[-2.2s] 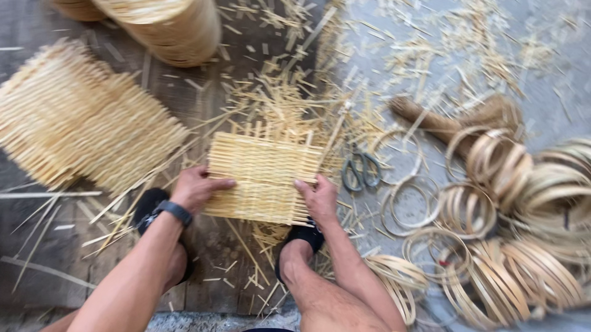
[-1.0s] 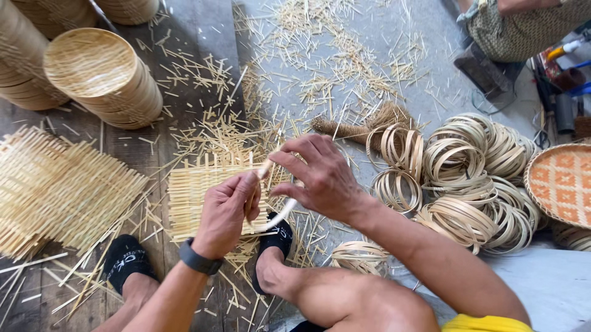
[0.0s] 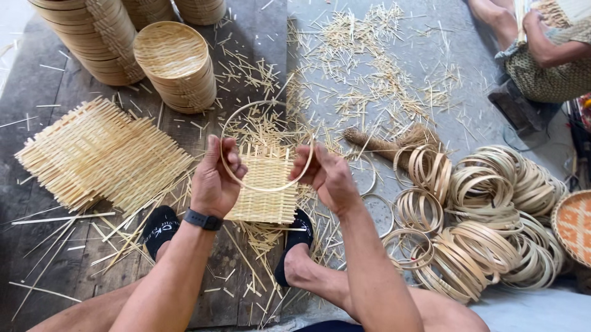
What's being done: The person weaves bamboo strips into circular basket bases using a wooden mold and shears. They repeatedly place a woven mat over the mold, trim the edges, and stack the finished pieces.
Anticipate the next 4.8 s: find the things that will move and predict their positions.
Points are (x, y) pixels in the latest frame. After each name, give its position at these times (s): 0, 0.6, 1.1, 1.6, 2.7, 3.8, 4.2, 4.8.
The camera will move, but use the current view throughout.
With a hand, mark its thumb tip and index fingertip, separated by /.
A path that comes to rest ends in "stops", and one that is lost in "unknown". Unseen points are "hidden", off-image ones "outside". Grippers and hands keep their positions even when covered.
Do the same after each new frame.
woven bamboo mat: (263, 184) (263, 184) (263, 184) (263, 184) (263, 184) (270, 163) (276, 163) (280, 177)
thin bamboo ring: (267, 146) (260, 198) (248, 185) (247, 183) (247, 187) (262, 172) (268, 174) (279, 174)
left hand: (217, 139)/(235, 151) (243, 161)/(235, 173) (223, 181)/(220, 174) (218, 182)/(217, 178) (220, 184)/(218, 181) (255, 161)/(255, 157) (259, 166)/(260, 159) (263, 161)/(262, 162)
right hand: (312, 152)/(298, 156) (295, 166)/(306, 187) (279, 185)/(282, 183) (277, 185)/(278, 180) (277, 189)/(280, 184) (245, 209)/(249, 172) (246, 207)/(251, 176) (276, 166)/(272, 163)

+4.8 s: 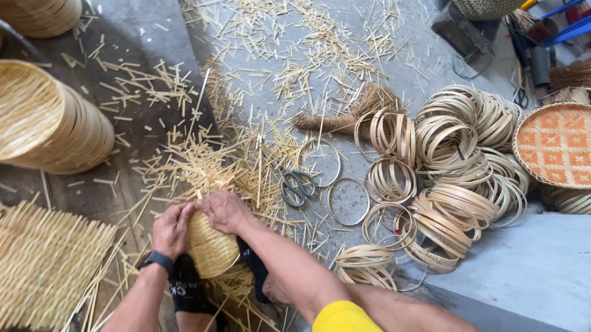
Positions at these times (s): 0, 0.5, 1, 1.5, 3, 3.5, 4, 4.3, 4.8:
woven bamboo mat: (212, 240) (200, 243) (198, 231) (191, 265) hidden hidden hidden hidden hidden
thin bamboo ring: (209, 240) (200, 244) (189, 237) (162, 265) (174, 266) (171, 266) (176, 266) (176, 266) (167, 270)
metal shears: (293, 184) (293, 184) (293, 184) (266, 200) (236, 227) (237, 225) (228, 226) (232, 225) (226, 228)
round wooden mold with block handle: hidden hidden (178, 227) (167, 261) (183, 261) (180, 262) (185, 262) (186, 262) (177, 264)
left hand: (190, 207)/(191, 206) (179, 209)/(180, 213) (189, 258)/(182, 244) (187, 278)/(143, 249) (197, 280)/(152, 243) (196, 273)/(146, 245) (186, 287)/(169, 239) (181, 292)/(186, 243) (194, 278)/(147, 249)
right hand: (208, 210)/(202, 205) (194, 204)/(207, 218) (299, 204)/(311, 202) (270, 220)/(279, 204) (246, 229)/(253, 222) (246, 233)/(256, 221) (245, 233)/(253, 221) stops

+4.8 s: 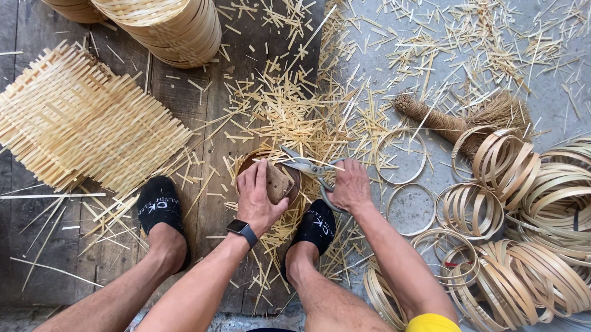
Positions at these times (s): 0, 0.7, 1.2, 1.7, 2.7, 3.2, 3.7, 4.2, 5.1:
thin bamboo ring: (269, 184) (269, 183) (265, 182) (271, 185) (273, 188) (280, 196) (280, 195) (281, 196) (297, 176)
metal shears: (317, 172) (322, 173) (322, 173) (317, 171) (344, 162) (363, 162) stops
round wooden mold with block handle: (273, 183) (272, 184) (269, 183) (274, 187) (277, 190) (282, 199) (282, 199) (283, 194) (315, 185)
left hand: (285, 201)/(261, 158) (271, 211)/(280, 165) (278, 206)/(258, 158) (268, 210)/(282, 166) (276, 215)/(284, 178) (281, 166)/(275, 163) (258, 165)/(252, 162) (254, 184)/(250, 181) (282, 180)/(276, 169)
right hand: (331, 186)/(342, 174) (337, 179)/(344, 177) (331, 182)/(342, 174) (330, 180)/(340, 173) (345, 177)/(360, 173) (305, 189)/(308, 184) (306, 194)/(313, 191) (309, 192)/(309, 192) (308, 188)/(322, 168)

